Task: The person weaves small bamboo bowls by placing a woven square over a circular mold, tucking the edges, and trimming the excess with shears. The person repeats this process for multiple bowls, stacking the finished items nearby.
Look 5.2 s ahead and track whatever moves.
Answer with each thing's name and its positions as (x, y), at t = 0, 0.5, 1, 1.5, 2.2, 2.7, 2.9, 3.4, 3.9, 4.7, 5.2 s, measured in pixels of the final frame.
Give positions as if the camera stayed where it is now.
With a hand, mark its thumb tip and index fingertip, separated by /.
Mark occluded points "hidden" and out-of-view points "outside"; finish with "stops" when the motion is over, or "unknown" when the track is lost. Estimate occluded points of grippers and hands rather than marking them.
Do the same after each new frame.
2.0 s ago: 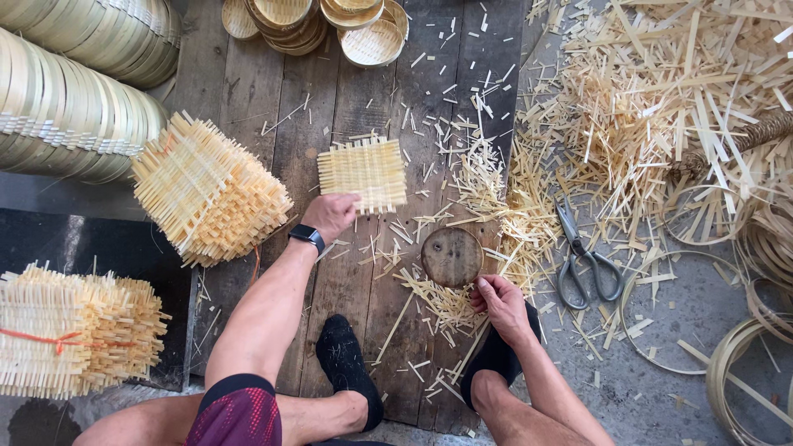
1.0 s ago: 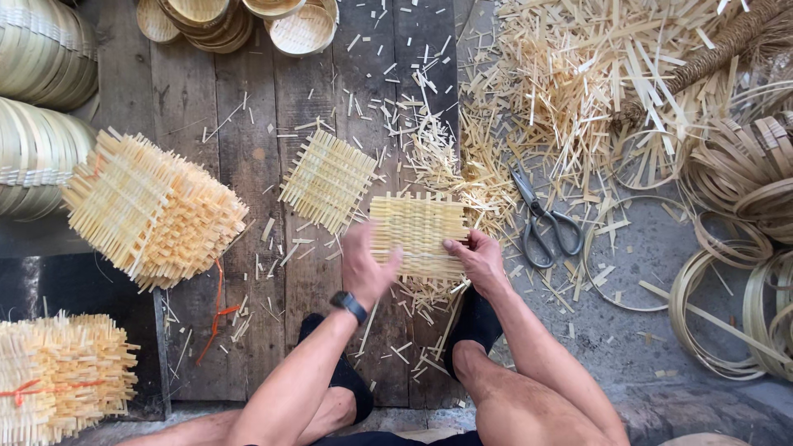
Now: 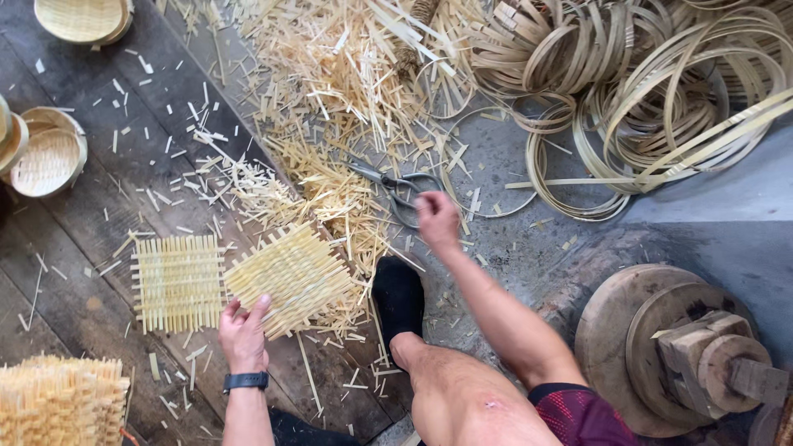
small bamboo ring: hidden (539, 115) (465, 257) (469, 270) stops
bundle of small bamboo rings: (551, 47) (551, 47) (551, 47) (517, 47) (469, 161) stops
small bamboo ring: hidden hidden hidden hidden (500, 206) (343, 235) (326, 245) (357, 342) (357, 333) (279, 307) (277, 304)
left hand: (264, 303)/(239, 297) (176, 338)/(158, 343) (181, 325)/(164, 328) (178, 334)/(161, 339) (184, 334)/(173, 333) (340, 293)/(327, 266) (321, 289)/(324, 263) (273, 283)/(303, 271) (247, 277)/(292, 314) (218, 282)/(228, 296) (217, 287)/(231, 307)
right hand: (418, 199)/(420, 196) (528, 141)/(532, 119) (470, 203)/(477, 187) (536, 63)/(567, 40) (482, 230)/(488, 229) (375, 265)/(360, 259) (325, 288)/(322, 273) (318, 316)/(306, 308) (315, 320)/(303, 311) (269, 248)/(296, 269) (281, 239)/(307, 265)

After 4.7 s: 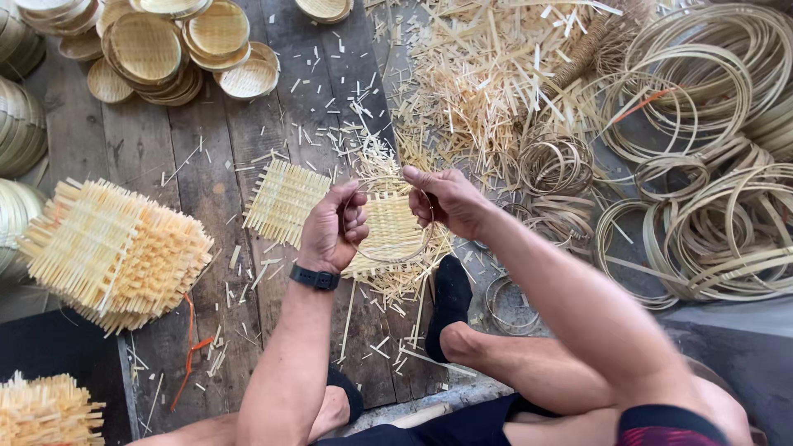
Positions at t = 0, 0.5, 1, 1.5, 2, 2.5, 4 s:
small bamboo ring: (388, 223) (379, 224) (374, 227) (361, 234) (360, 235) (366, 235) (374, 233)
left hand: (353, 183)/(353, 198) (340, 191)/(342, 211) (332, 196)/(342, 207) (332, 232)/(329, 226) (330, 234)/(330, 228) (338, 239)/(331, 232) (368, 201)/(365, 209)
right hand: (408, 172)/(415, 199) (411, 174)/(418, 203) (403, 204)/(396, 210) (387, 222)/(388, 219) (387, 225)/(389, 222) (389, 224)/(393, 222) (386, 208)/(393, 217)

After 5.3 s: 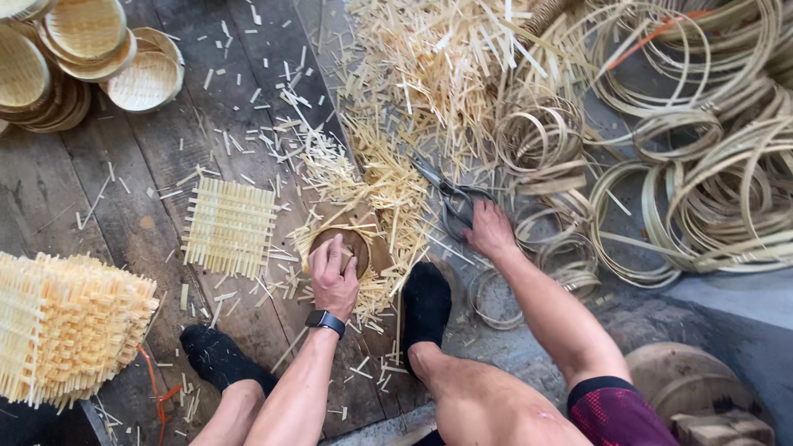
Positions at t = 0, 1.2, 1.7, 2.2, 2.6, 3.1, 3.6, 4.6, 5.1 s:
woven bamboo square: (339, 248) (332, 226) (342, 232) (347, 234) (343, 237) (345, 241) stops
round wooden mold: (341, 251) (335, 232) (346, 237) (350, 237) (345, 239) (348, 242) stops
metal shears: (449, 193) (428, 186) (411, 226) (425, 215) (413, 221) (415, 221) (406, 222) (401, 223) (410, 219)
small bamboo ring: (339, 251) (335, 230) (344, 234) (350, 236) (345, 238) (348, 242) stops
left hand: (354, 256)/(335, 228) (345, 245)/(316, 226) (355, 250)/(336, 229) (347, 254)/(342, 229) (356, 255)/(342, 228) (348, 255)/(345, 229) (365, 254)/(339, 235) (360, 259)/(353, 229) (345, 266)/(349, 234)
right hand: (467, 229)/(479, 202) (420, 199)/(442, 199) (433, 226)/(444, 221) (448, 220)/(459, 212) (438, 218)/(447, 213) (428, 228)/(446, 211) (422, 232)/(437, 210) (428, 226)/(435, 214) (435, 221)/(445, 213)

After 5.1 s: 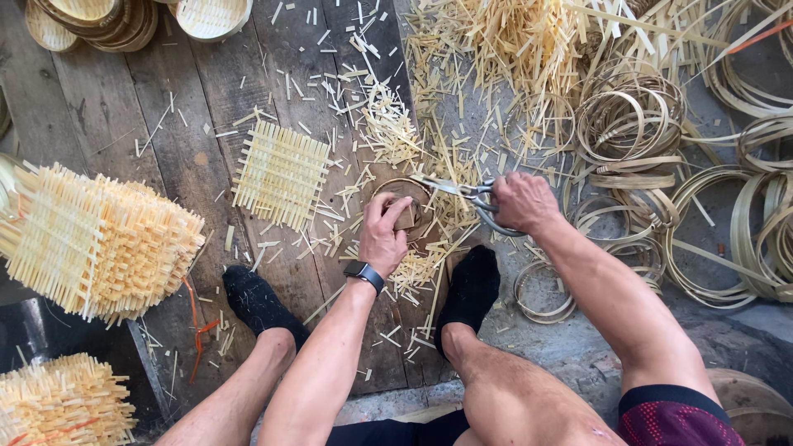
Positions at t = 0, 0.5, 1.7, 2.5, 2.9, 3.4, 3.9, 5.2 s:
woven bamboo square: (403, 209) (405, 212) (418, 221) (405, 230) (392, 240) hidden hidden hidden
woven bamboo square: (283, 175) (283, 175) (283, 175) (283, 175) (283, 175) (283, 175) (283, 175) (346, 189)
round wooden mold: (403, 211) (405, 213) (419, 217) (409, 231) (418, 236) (440, 235) (400, 228) (398, 223)
metal shears: (471, 193) (480, 186) (496, 185) stops
small bamboo ring: (403, 209) (405, 212) (418, 220) (405, 230) (392, 240) hidden hidden hidden
left hand: (396, 230)/(408, 198) (393, 230)/(414, 202) (394, 221)/(401, 225) (383, 212)/(398, 218) (373, 209)/(379, 223) (268, 122)/(288, 136) (381, 227)/(375, 218) (307, 199)/(292, 186)
right hand: (495, 199)/(507, 193) (503, 200)/(518, 199) (448, 222)/(450, 226) (399, 249)/(428, 219) (418, 241)/(426, 221) (442, 228)/(443, 220) (430, 219)/(424, 224) (452, 201)/(440, 205)

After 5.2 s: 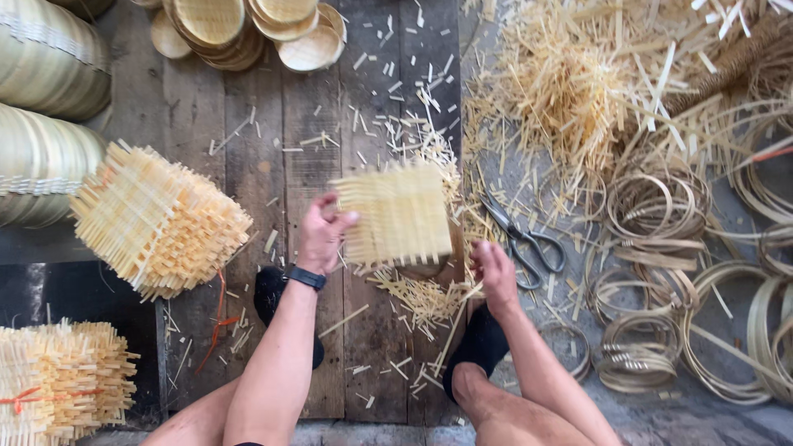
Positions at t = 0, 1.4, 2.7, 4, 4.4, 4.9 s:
woven bamboo square: (394, 216) (441, 243) stops
small bamboo ring: hidden hidden (490, 346) (442, 260) (442, 245) (439, 239)
left hand: (352, 219)/(339, 205) (383, 228)/(361, 215) (426, 240)/(448, 295) (414, 227)/(416, 231) (413, 238)/(410, 226) (410, 233)/(404, 226)
right hand: (483, 246)/(469, 248) (578, 223)/(578, 221) (456, 306)/(456, 294) (471, 260)/(468, 259) (472, 243)/(475, 237) (470, 237)/(475, 233)

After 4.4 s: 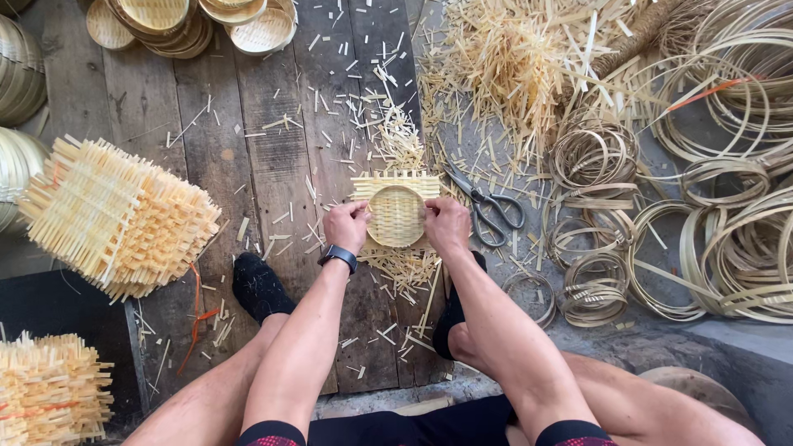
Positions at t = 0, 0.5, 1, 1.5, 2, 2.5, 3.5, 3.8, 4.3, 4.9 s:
woven bamboo square: (396, 212) (396, 212) (396, 212) (396, 212) (406, 203) (404, 205) (377, 206) (370, 215) (384, 197) (393, 199)
round wooden mold: hidden hidden hidden hidden hidden hidden (383, 205) (373, 219) (384, 206) (392, 208)
metal shears: (481, 202) (481, 202) (481, 202) (481, 202) (481, 202) (481, 202) (481, 202) (462, 202) (467, 222) (445, 210)
small bamboo ring: (396, 216) (393, 211) (395, 215) (393, 213) (403, 210) (404, 211) (381, 204) (371, 219) (383, 205) (391, 207)
left hand: (368, 214)/(364, 202) (364, 209)/(358, 203) (366, 215)/(360, 207) (366, 209)/(361, 207) (399, 185)/(401, 176) (399, 181)/(395, 186) (384, 220)/(393, 211) (377, 238)/(372, 205) (389, 215)/(394, 188) (388, 220)/(401, 198)
right hand: (425, 210)/(427, 204) (422, 204)/(426, 201) (421, 209)/(426, 206) (422, 204)/(428, 201) (396, 235)/(392, 251) (428, 203)/(431, 207) (528, 206)/(534, 203) (475, 233)/(491, 208) (471, 244)/(478, 231) (453, 229)/(475, 208)

